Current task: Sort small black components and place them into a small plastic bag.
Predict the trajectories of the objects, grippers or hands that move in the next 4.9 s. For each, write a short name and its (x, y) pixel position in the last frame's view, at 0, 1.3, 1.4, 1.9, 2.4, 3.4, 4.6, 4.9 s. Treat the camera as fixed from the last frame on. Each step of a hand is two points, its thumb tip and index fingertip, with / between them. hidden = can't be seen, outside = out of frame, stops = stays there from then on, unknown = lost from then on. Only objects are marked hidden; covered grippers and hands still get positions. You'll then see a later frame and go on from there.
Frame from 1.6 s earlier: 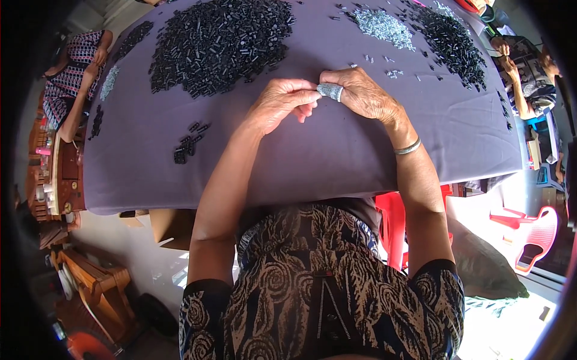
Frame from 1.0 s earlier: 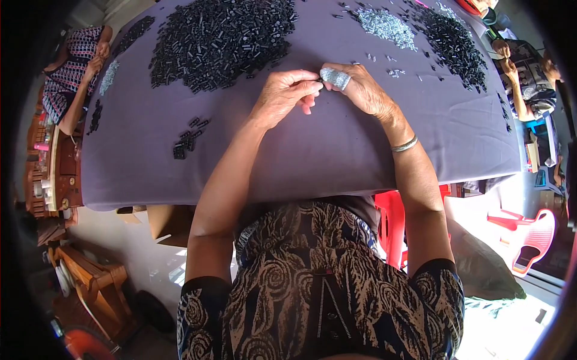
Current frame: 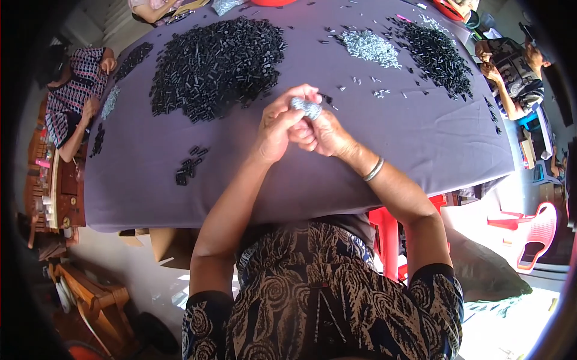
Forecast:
left hand: (303, 107)/(312, 96) (277, 117)/(276, 109) (253, 123)/(250, 115) (223, 140)/(215, 127) (277, 129)/(274, 118) (342, 95)/(338, 88) (342, 87)/(343, 80) (339, 84)/(336, 68)
right hand: (305, 99)/(300, 125) (289, 101)/(290, 128) (301, 96)/(301, 109) (339, 102)/(341, 98) (353, 92)/(353, 85) (346, 91)/(346, 88) (344, 92)/(347, 81) (348, 84)/(348, 78)

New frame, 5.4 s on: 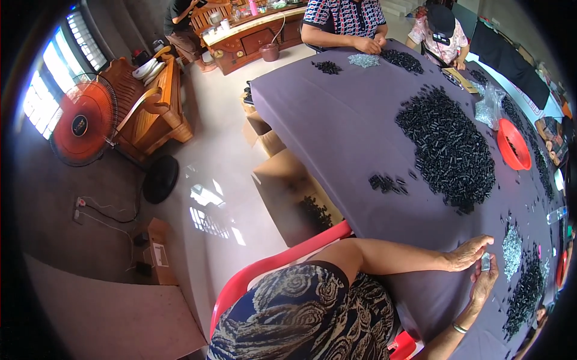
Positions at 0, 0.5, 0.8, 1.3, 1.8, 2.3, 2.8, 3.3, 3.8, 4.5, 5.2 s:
left hand: (482, 252)/(491, 242) (480, 257)/(490, 247) (481, 259)/(490, 250) (481, 254)/(491, 248) (480, 253)/(489, 239) (481, 255)/(490, 241) (480, 258)/(488, 245) (479, 251)/(484, 245) (480, 250)/(483, 246) (479, 250)/(481, 248) (480, 247)/(483, 242)

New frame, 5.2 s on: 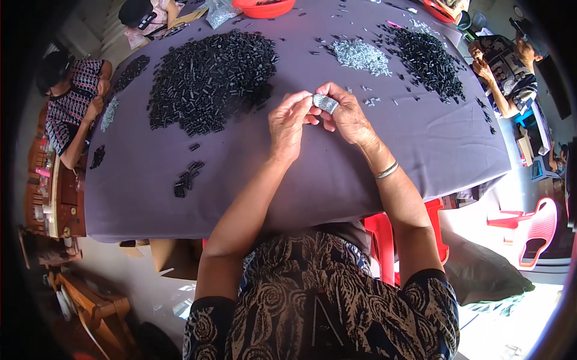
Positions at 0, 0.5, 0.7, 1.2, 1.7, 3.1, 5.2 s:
left hand: (310, 100)/(309, 93) (311, 100)/(310, 96) (313, 100)/(315, 101) (315, 108)/(311, 106) (315, 110)/(313, 109) (312, 107)/(312, 105) (286, 86)/(304, 92)
right hand: (319, 98)/(318, 101) (321, 94)/(321, 101) (319, 95)/(319, 103) (319, 101)/(319, 108) (321, 100)/(320, 106) (322, 104)/(317, 104) (341, 104)/(339, 103)

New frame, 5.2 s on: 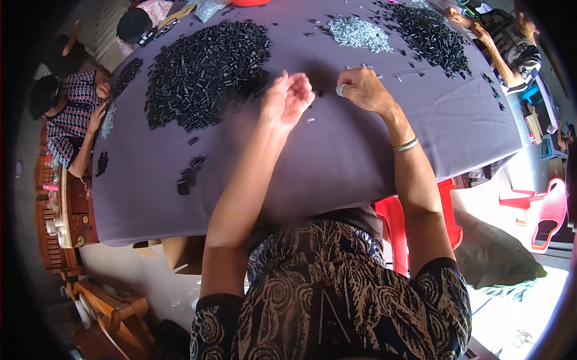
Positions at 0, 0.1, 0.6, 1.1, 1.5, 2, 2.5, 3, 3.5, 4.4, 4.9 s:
handful of black plastic components: hidden hidden hidden hidden hidden hidden hidden hidden (257, 65) (248, 71) (263, 102)
left hand: (284, 71)/(303, 76) (298, 53)/(310, 58) (276, 89)/(277, 87) (284, 109)/(285, 102) (272, 105)/(274, 97) (217, 101)/(212, 94) (211, 105)/(207, 103) (253, 151)/(249, 142) (240, 146)/(235, 137) (247, 153)/(241, 143) unknown
right hand: (343, 85)/(341, 84) (347, 87)/(346, 86) (357, 60)/(351, 67) (334, 94)/(327, 88) (328, 102)/(318, 96) (319, 91)/(318, 77) (304, 102)/(316, 91) (302, 120)/(299, 111) (224, 114)/(225, 107) (238, 79)/(245, 67) (273, 117)/(267, 98)

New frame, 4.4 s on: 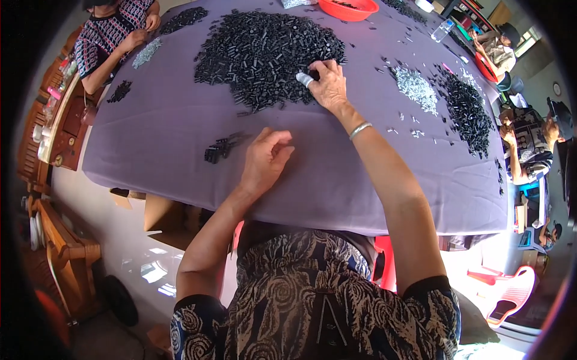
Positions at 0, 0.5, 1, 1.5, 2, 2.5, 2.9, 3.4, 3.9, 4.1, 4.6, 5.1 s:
handful of black plastic components: (316, 75) (324, 109) (352, 118) stops
right hand: (303, 77)/(313, 69) (324, 127)/(326, 107) (396, 124)/(393, 118) (415, 125)/(410, 121) (415, 124)/(410, 122) (414, 126)/(409, 121) (400, 131)/(397, 130) (393, 142)/(391, 140) (390, 150)/(388, 147) (392, 147)/(391, 144) (395, 140)/(391, 138) (392, 141)/(389, 139)

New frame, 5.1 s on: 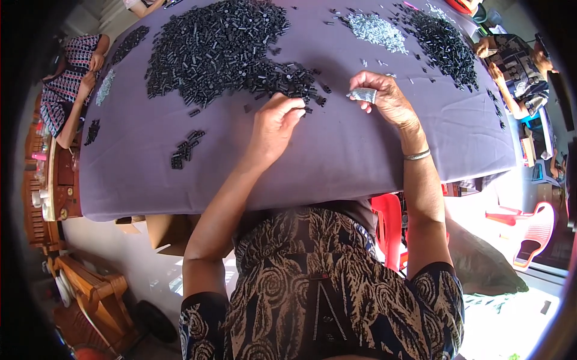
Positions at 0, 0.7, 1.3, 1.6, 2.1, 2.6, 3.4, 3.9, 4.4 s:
small black plastic component: (304, 107) (341, 93) (336, 93) (337, 93) hidden hidden hidden hidden hidden
small black plastic component: hidden hidden hidden hidden hidden (314, 124) (298, 110) (310, 110) (320, 108)
left hand: (304, 112)/(305, 105) (341, 100)/(339, 95) (339, 101)/(336, 101) (337, 96)/(339, 101) (335, 97)/(335, 90) (315, 128)/(312, 118) (297, 114)/(297, 107) (311, 118)/(313, 109) (320, 116)/(320, 105)
right hand: (356, 92)/(352, 91) (351, 90)/(346, 89) (341, 95)/(345, 97) (343, 95)/(345, 96) (366, 91)/(365, 87) (368, 78)/(368, 77) (343, 106)/(345, 103) (341, 103)/(335, 101) (329, 103)/(326, 103)

